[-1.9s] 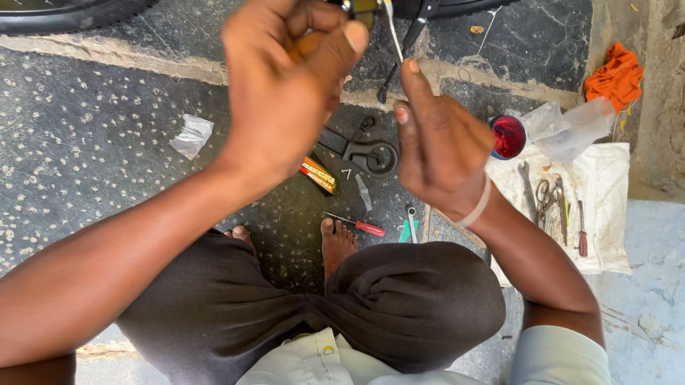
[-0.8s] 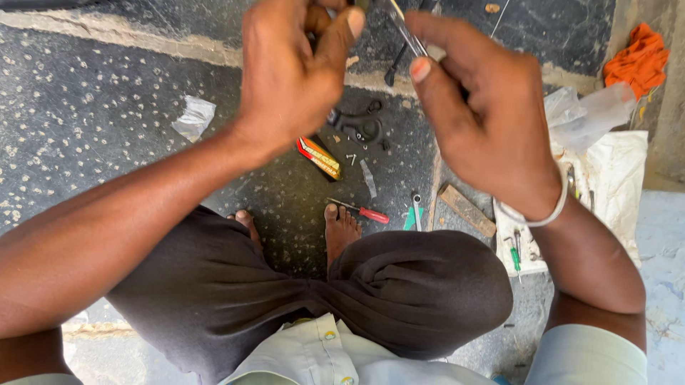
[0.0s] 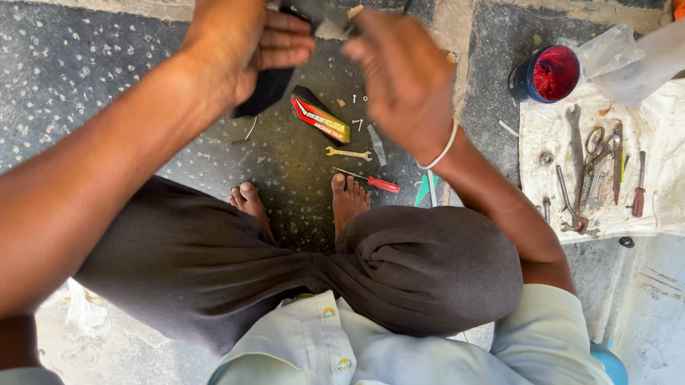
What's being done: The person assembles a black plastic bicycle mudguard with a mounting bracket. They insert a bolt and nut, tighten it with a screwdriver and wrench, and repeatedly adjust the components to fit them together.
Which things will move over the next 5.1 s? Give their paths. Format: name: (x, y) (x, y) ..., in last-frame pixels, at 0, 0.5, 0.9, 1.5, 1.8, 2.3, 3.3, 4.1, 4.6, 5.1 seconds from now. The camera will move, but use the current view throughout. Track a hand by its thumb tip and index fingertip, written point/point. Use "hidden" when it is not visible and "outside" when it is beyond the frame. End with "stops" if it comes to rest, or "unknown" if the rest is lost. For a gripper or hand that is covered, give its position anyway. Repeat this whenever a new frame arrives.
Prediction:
black plastic mudguard with mounting bracket: (294, 16) outside outside outside outside outside outside outside outside outside
right hand: (354, 45)/(363, 17) outside outside outside outside outside outside outside outside outside

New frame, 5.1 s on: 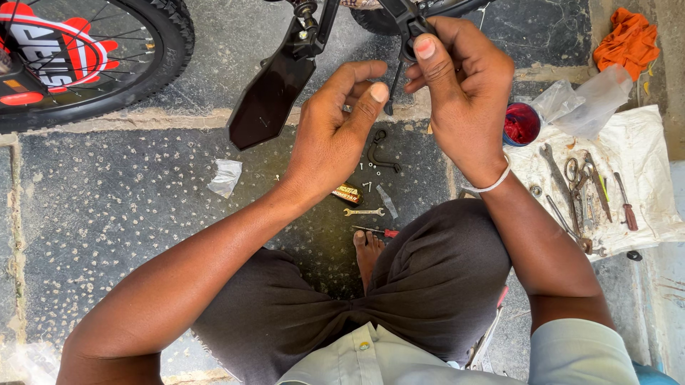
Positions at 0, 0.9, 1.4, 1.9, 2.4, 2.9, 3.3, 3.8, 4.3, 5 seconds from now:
black plastic mudguard with mounting bracket: (300, 45) (303, 48) (286, 29) (346, 52) (379, 31) (373, 41) (364, 52) (341, 78) (341, 79) (235, 54)
left hand: (383, 93)/(385, 70) (383, 94)/(385, 73) (379, 86)/(380, 60) (368, 87)/(372, 80) (362, 79)/(363, 67) (357, 77)/(356, 50) (351, 78)/(362, 58) (326, 58)/(332, 72) (327, 62)/(330, 76) (327, 59)/(337, 57)
right hand: (422, 44)/(414, 34) (428, 44)/(419, 34) (424, 46)/(406, 39) (408, 58)/(386, 68) (391, 87)/(371, 72) (389, 86)/(370, 78) (383, 89)/(362, 83) (362, 99)/(340, 93) (361, 100)/(338, 94) (356, 98)/(334, 93)

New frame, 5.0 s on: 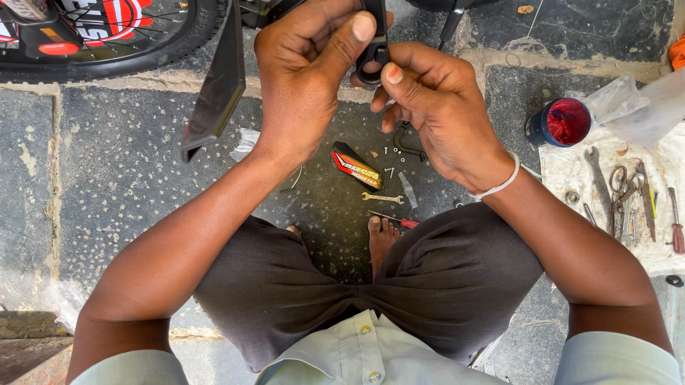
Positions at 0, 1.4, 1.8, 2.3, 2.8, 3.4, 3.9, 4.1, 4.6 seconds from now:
black plastic mudguard with mounting bracket: (262, 13) (317, 12) (331, 23) (335, 24) (332, 21) (352, 4) outside outside (350, 15)
left hand: (361, 24)/(374, 22) (350, 31)/(364, 22) (363, 53)/(377, 49) (367, 55)/(381, 52) (365, 55)/(379, 50) (414, 69)/(403, 67) (425, 84)/(409, 69) (422, 84)/(406, 74) (386, 48)/(384, 49)
right hand: (390, 72)/(366, 65) (446, 28)/(428, 13) (443, 27)/(440, 13) (449, 28)/(444, 14) (474, 16)/(446, 7) (463, 6)/(433, 12) (458, 9)/(427, 18) (458, 10)/(430, 18) (449, 9)/(433, 11)

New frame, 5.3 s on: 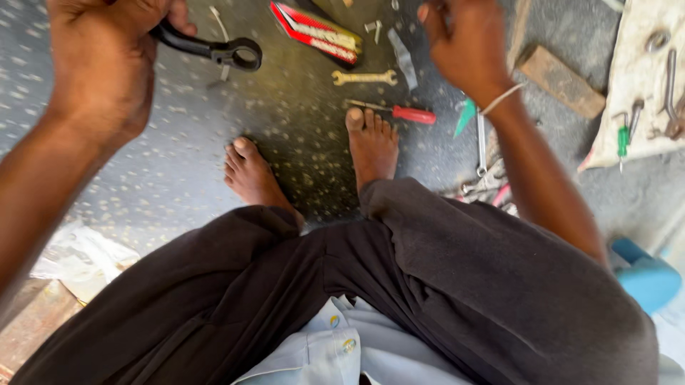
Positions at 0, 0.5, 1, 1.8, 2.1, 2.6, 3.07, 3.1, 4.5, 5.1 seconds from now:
black plastic mudguard with mounting bracket: (177, 38) (187, 29) (196, 16) (247, 75) (239, 78) (207, 16) outside outside (233, 4) (235, 11)
small open-ended steel wrench: (364, 78) (364, 78) (329, 56) outside outside (327, 14) (326, 16) (337, 9) (364, 9) outside
left hand: outside outside/(209, 14) outside/(215, 6) outside/(247, 2) outside outside/(219, 2) outside outside (292, 73)/(296, 81) (292, 78)/(294, 87)
right hand: (423, 17)/(425, 14) (389, 92)/(385, 77) (347, 73)/(353, 68) (293, 31)/(282, 1) (280, 35)/outside (314, 49)/(315, 34) (320, 27)/(322, 16) (320, 23)/(325, 21) (335, 17)/(338, 38) (341, 4)/(330, 31)

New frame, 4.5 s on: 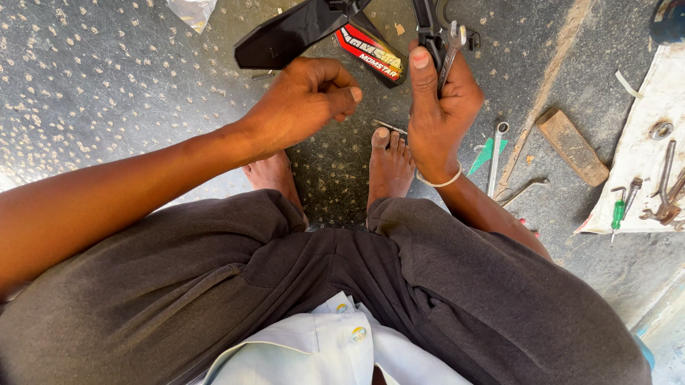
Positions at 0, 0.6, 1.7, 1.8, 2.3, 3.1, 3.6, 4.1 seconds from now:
black plastic mudguard with mounting bracket: (326, 16) (326, 22) (306, 22) (304, 19) (326, 26) (336, 44) (358, 38) (344, 28)
small open-ended steel wrench: (449, 59) (456, 48) (432, 40) (430, 41) (462, 31) (484, 15) (440, 43) (442, 44)
left hand: (358, 94)/(356, 101) (355, 99)/(352, 105) (330, 46)/(339, 28) (329, 43)/(339, 38) (346, 47)/(369, 57) (327, 67)/(341, 75) (346, 23)/(351, 60) (328, 3)/(327, 46)
right hand: (422, 59)/(412, 75) (432, 49)/(407, 67) (425, 56)/(402, 50) (419, 62)/(404, 48) (432, 39)/(436, 36) (505, 16)/(489, 20) (457, 39)/(448, 41) (458, 21)/(441, 27)

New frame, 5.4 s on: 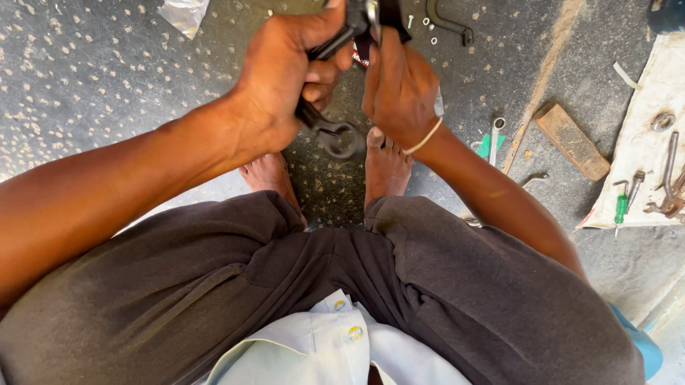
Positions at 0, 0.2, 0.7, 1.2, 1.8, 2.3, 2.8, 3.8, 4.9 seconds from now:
black plastic mudguard with mounting bracket: (337, 41) (283, 13) (317, 105) (306, 27) (298, 100) (316, 21) (345, 31) (344, 26) (354, 45)
small open-ended steel wrench: (374, 21) (371, 31) (365, 33) (347, 29) (367, 19) (364, 15) (398, 27) (415, 40) (377, 71)
left hand: outside/(335, 52) outside/(303, 19) outside/(304, 41) outside/(312, 29) outside/(304, 37) outside/(316, 38) (333, 1)/(336, 56) (338, 7)/(326, 56) (344, 44)/(329, 78)
right hand: (378, 50)/(381, 24) (383, 60)/(385, 37) (376, 48)/(363, 42) (362, 64)/(359, 35) (367, 34)/(355, 18) (377, 35)/(369, 11) (375, 28)/(366, 31) (394, 53)/(383, 49) (372, 72)/(381, 75)

